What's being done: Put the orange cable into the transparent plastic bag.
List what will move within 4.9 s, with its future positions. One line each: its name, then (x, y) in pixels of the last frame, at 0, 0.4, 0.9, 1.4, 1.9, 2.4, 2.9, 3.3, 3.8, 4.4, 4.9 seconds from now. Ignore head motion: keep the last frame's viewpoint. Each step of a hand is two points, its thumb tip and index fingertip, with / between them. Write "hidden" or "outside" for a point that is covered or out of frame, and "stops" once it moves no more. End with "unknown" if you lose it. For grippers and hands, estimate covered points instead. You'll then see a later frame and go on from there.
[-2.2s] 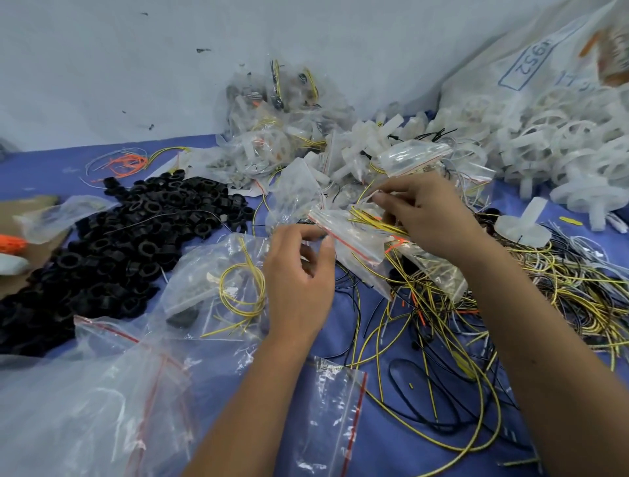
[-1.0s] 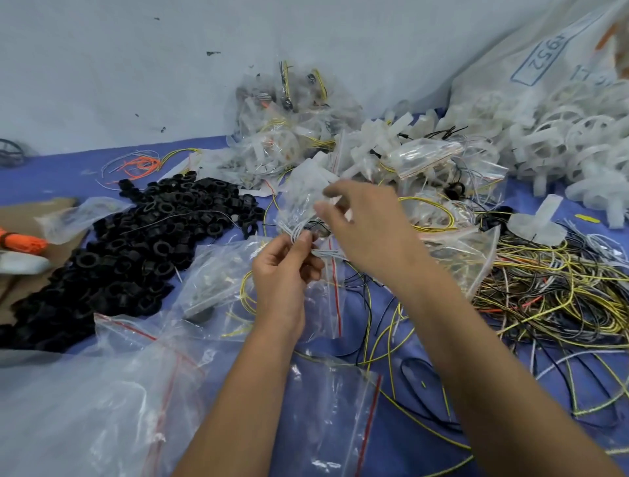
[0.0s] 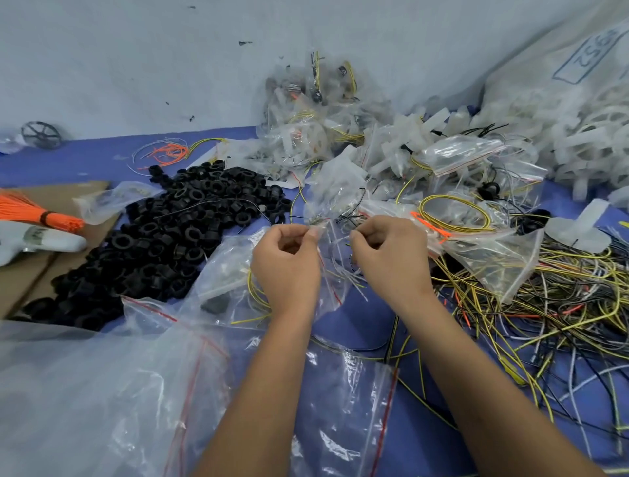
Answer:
transparent zip bag with cables and parts: (236, 280) (254, 277) (257, 275) (256, 275) (274, 274) (268, 276) (262, 273) (260, 272) (243, 275) (243, 273) (248, 279)
orange cable coil: (430, 226) (430, 226) (430, 226) (430, 226) (420, 226) (406, 224) (412, 220) (419, 184) (354, 234) (364, 239) (358, 234)
white cable coil: (341, 251) (317, 263) (279, 282) (289, 276) stops
left hand: (313, 229)/(310, 231) (354, 228)/(353, 226) (366, 233)/(366, 233) (347, 227)/(348, 226) (377, 259)/(375, 256) (381, 263)/(364, 259) (361, 256)/(344, 254) (362, 258)/(342, 253) (327, 258)/(319, 254) (327, 250)/(315, 249) (345, 266)/(333, 267)
right hand: (358, 233)/(352, 244) (340, 252)/(325, 254) (330, 249)/(327, 255) (344, 239)/(329, 243) (414, 210)/(422, 209) (406, 225)/(413, 229) (411, 225)/(414, 220) (455, 174)/(441, 181) (371, 210)/(370, 213) (387, 216)/(388, 227) (380, 213)/(379, 223)

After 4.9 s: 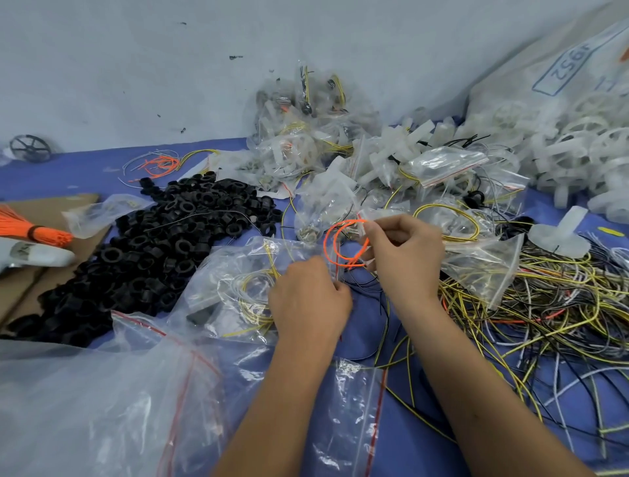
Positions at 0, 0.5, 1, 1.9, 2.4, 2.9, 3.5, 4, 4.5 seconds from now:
transparent zip bag with cables and parts: (239, 290) (241, 288) (247, 280) (260, 278) (257, 279) (249, 278) stops
orange cable coil: (347, 244) (337, 242) (317, 260) (277, 296) (246, 304) stops
clear zip bag with red stripe: (383, 231) (383, 231) (383, 231) (383, 231) (383, 231) (383, 231) (383, 231) (383, 231) (408, 200)
left hand: (335, 275)/(323, 277) (308, 255)/(315, 263) (328, 237)/(328, 244) (358, 243)/(356, 248) (334, 234)/(338, 245) (309, 240)/(311, 245) (327, 239)/(330, 246) (306, 241)/(314, 249) (312, 255)/(300, 250)
right hand: (368, 223)/(367, 233) (366, 228)/(364, 235) (328, 252)/(330, 261) (324, 271)/(323, 276) (338, 227)/(324, 257) (356, 212)/(295, 238) (355, 211)/(295, 242) (333, 229)/(320, 256) (340, 168)/(343, 180)

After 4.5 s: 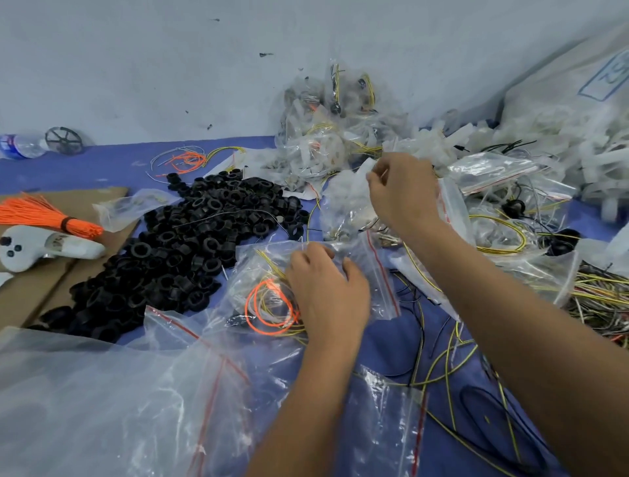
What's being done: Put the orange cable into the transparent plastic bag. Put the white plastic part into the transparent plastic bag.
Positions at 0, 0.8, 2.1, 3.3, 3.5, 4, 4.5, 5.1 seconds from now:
white plastic spoked wheel: hidden (377, 152) (376, 261) (299, 271) stops
white plastic disc with stem: hidden hidden hidden hidden hidden hidden (437, 159) (393, 199)
clear zip bag with red stripe: (454, 208) (473, 207) (473, 215) (473, 215) (473, 215) (473, 215) (503, 216) (509, 226)
small clear zip bag with metal bits: (348, 203) (359, 197) (361, 203) stops
left hand: (344, 260)/(331, 254) (412, 268)/(363, 267) (339, 241)/(346, 252) (386, 242)/(383, 253) (368, 241)/(367, 251) (358, 251)/(356, 263) (358, 251)/(359, 261) (342, 243)/(346, 253)
right hand: (374, 171)/(377, 183) (396, 153)/(387, 149) (395, 235)/(394, 245) (350, 281)/(356, 289) (362, 268)/(357, 284) (391, 188)/(378, 184) (418, 194)/(422, 174) (413, 210)/(416, 204)

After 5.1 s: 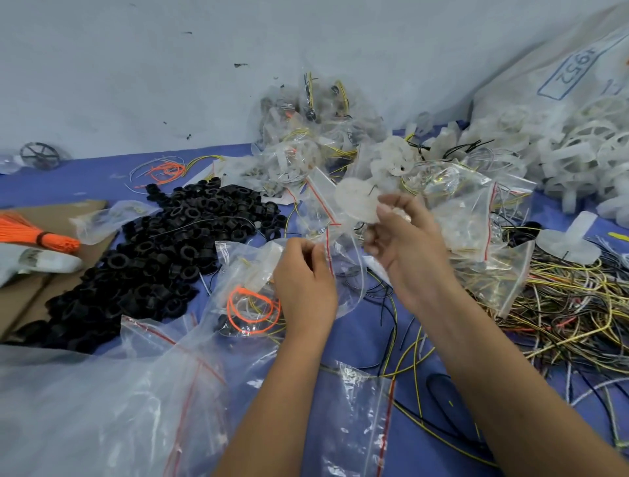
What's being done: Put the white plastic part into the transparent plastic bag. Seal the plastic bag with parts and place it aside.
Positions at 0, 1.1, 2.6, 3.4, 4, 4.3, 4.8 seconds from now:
transparent zip bag with cables and parts: (258, 287) (263, 287) (283, 281) (294, 276) (317, 312) (319, 313) (323, 315)
orange cable coil: (253, 311) (253, 311) (253, 311) (288, 311) (363, 351) (363, 349) (365, 360)
white cable coil: hidden hidden hidden hidden (360, 344) (360, 345) (363, 359)
white plastic spoked wheel: (259, 269) (259, 269) (281, 278) (297, 274) (311, 338) (311, 339) (312, 343)
white plastic disc with stem: (358, 201) (280, 265) hidden hidden (317, 291) (317, 296) (325, 303)
left hand: (314, 246)/(318, 254) (348, 234)/(344, 246) (255, 172)/(268, 187) (303, 208)/(297, 227) (286, 212)/(301, 236) (281, 231)/(290, 256) (273, 237)/(277, 244)
right hand: (377, 211)/(379, 204) (332, 269)/(333, 278) (303, 372)/(305, 276) (360, 225)/(392, 206) (326, 275)/(317, 275) (332, 248)/(335, 272) (362, 220)/(337, 253)

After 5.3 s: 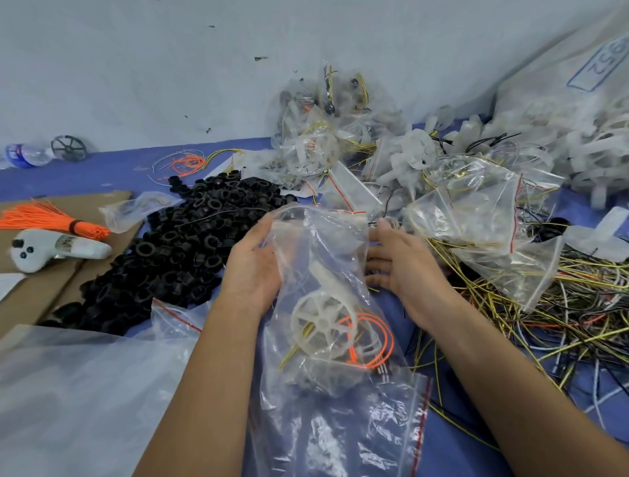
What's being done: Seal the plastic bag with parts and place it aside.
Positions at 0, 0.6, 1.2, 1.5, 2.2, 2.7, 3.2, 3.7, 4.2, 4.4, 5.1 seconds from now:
transparent zip bag with cables and parts: (326, 300) (338, 327) (336, 323) (337, 329) (340, 339) stops
orange cable coil: (369, 341) (387, 372) (382, 367) stops
white cable coil: (367, 342) (380, 371) stops
white plastic spoked wheel: (323, 325) (331, 361) (329, 351) stops
white plastic disc with stem: (334, 287) (338, 312) (336, 305) (328, 303) (334, 308) (333, 305) stops
left hand: (278, 218)/(293, 214) (325, 250)/(339, 251) (297, 240)/(273, 245) (301, 222)/(298, 217) (348, 251)/(346, 249) (346, 255)/(344, 253) (346, 258)/(339, 257) (343, 260)/(339, 257) (339, 262)/(337, 262) (338, 261)/(334, 259) (335, 263)/(331, 261)
right hand: (377, 221)/(360, 241) (372, 235)/(367, 241) (386, 226)/(380, 233) (365, 240)/(361, 240) (353, 243)/(352, 249) (352, 245)/(353, 253) (349, 250)/(348, 253) (348, 253)/(345, 255) (344, 256)/(341, 254) (346, 255)/(340, 253) (349, 253)/(345, 253)

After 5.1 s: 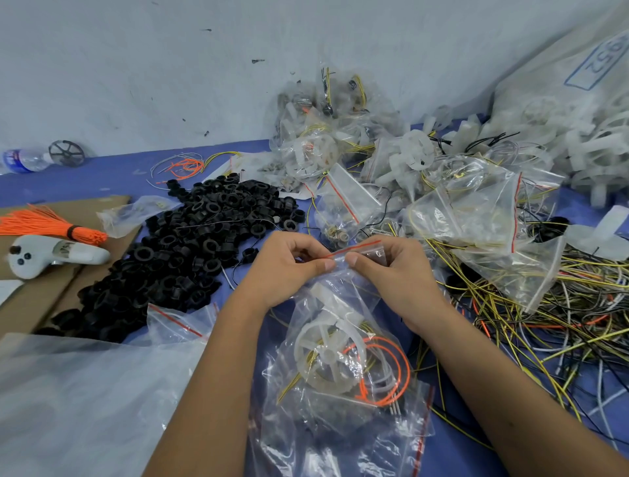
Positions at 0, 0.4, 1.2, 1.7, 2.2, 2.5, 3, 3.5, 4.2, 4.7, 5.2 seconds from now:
left hand: (335, 265)/(331, 263) (327, 264)/(323, 262) (297, 241)/(299, 247) (291, 239)/(289, 249) (305, 244)/(303, 247) (310, 247)/(306, 250) (319, 256)/(315, 257) (317, 256)/(313, 261) (334, 267)/(329, 269) (337, 262)/(334, 264) (318, 251)/(316, 254)
right hand: (349, 255)/(345, 255) (353, 252)/(352, 256) (371, 239)/(370, 240) (373, 237)/(371, 240) (370, 239)/(369, 240) (368, 240)/(367, 242) (361, 242)/(358, 243) (355, 247)/(353, 253) (345, 256)/(343, 257) (343, 256)/(341, 260) (366, 236)/(364, 240)

